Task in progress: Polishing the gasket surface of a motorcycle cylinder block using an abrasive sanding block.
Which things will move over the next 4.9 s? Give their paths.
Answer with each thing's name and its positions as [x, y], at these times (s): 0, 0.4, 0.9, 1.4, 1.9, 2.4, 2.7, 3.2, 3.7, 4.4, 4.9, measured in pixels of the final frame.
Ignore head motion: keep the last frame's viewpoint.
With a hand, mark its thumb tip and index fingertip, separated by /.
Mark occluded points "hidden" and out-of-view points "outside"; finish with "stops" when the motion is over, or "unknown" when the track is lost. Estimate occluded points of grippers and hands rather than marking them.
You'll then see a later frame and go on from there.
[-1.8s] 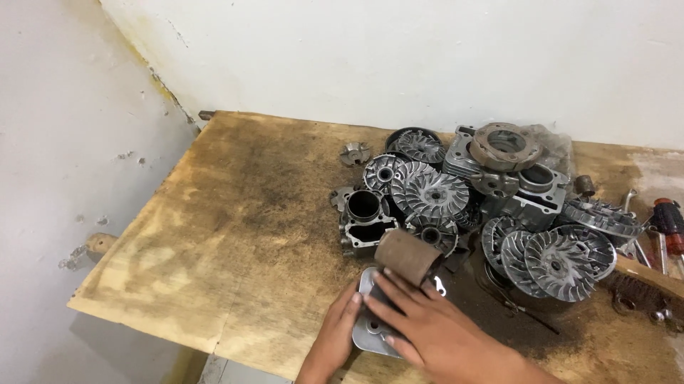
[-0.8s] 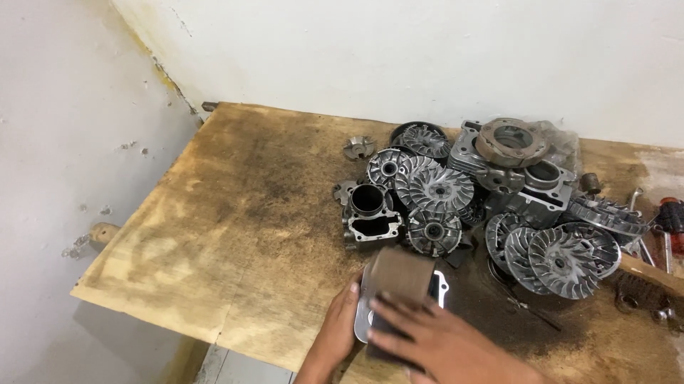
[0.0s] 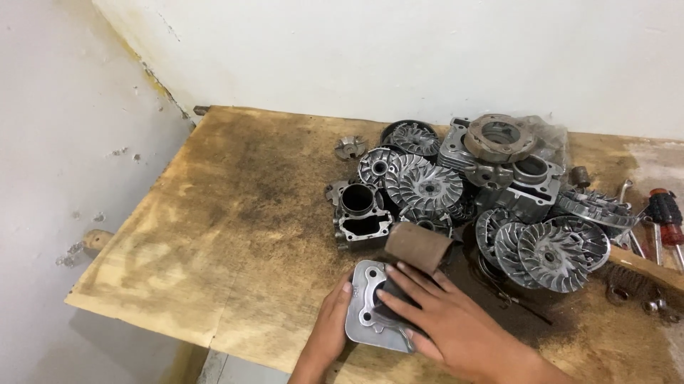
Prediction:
curled brown and black abrasive sanding strip: [411, 267] [430, 274] [439, 271] [441, 279] [435, 271] [424, 266] [399, 295] [394, 273] [395, 258] [375, 266] [371, 290]
right hand: [408, 335]/[383, 294] [426, 333]/[400, 295] [431, 324]/[406, 296] [438, 336]/[411, 302] [429, 331]/[404, 295] [406, 337]/[393, 289] [385, 359]/[371, 310] [379, 338]/[362, 289] [374, 313]/[366, 269] [365, 336]/[347, 289] [364, 366]/[345, 318]

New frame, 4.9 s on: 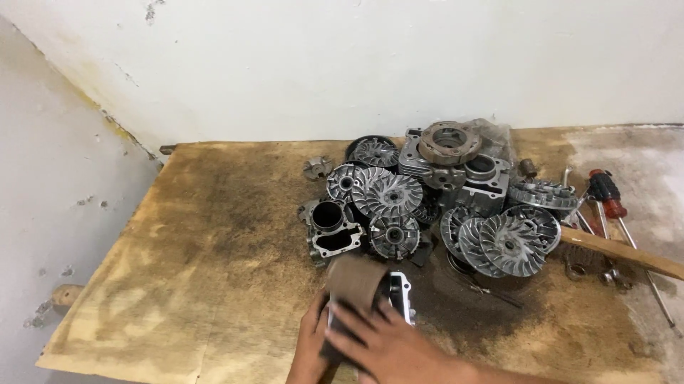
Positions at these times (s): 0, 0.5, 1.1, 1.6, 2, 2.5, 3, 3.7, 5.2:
curled brown and black abrasive sanding strip: [352, 301] [365, 314] [384, 300] [405, 280] [399, 310] [402, 301] [391, 283] [372, 296] [350, 311]
right hand: [353, 379]/[327, 332] [368, 380]/[346, 346] [392, 360]/[364, 327] [412, 341]/[383, 308] [407, 373]/[380, 341] [407, 364]/[380, 334] [396, 339]/[375, 314] [382, 366]/[355, 334] [364, 357]/[334, 343]

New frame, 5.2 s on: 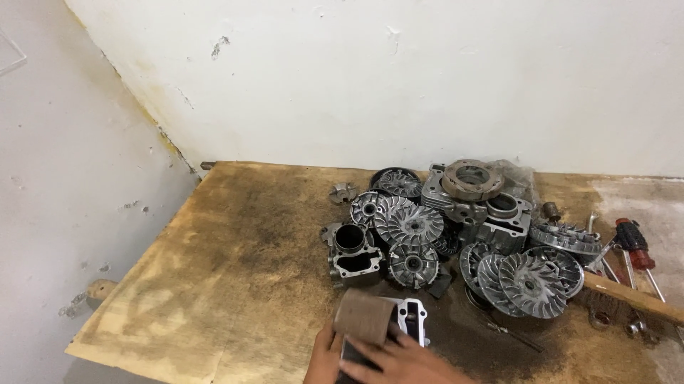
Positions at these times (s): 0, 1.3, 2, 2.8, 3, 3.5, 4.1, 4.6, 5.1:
curled brown and black abrasive sanding strip: [362, 334] [386, 334] [411, 303] [417, 343] [426, 297] [422, 301] [401, 357] [397, 349] [391, 334]
left hand: [343, 330]/[349, 316] [347, 325]/[354, 309] [347, 325]/[356, 308] [347, 326]/[353, 309] [348, 326]/[356, 308] [349, 325]/[356, 309] [349, 325]/[357, 309] [347, 323]/[355, 305] [347, 323]/[354, 303]
right hand: [373, 383]/[345, 364] outside/[370, 366] [410, 362]/[387, 327] outside/[394, 374] [421, 360]/[399, 325] [417, 365]/[394, 331] outside outside/[377, 380] outside/[373, 364]

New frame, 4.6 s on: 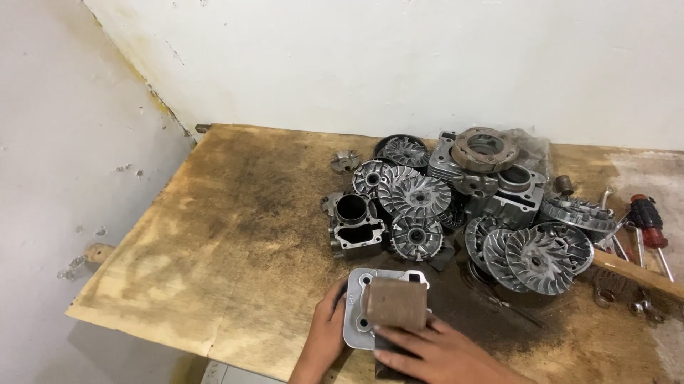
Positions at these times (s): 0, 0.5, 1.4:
curled brown and black abrasive sanding strip: [398, 322] [393, 308] [368, 300]
right hand: [402, 379]/[377, 352] [397, 370]/[373, 337] [374, 359]/[348, 329]

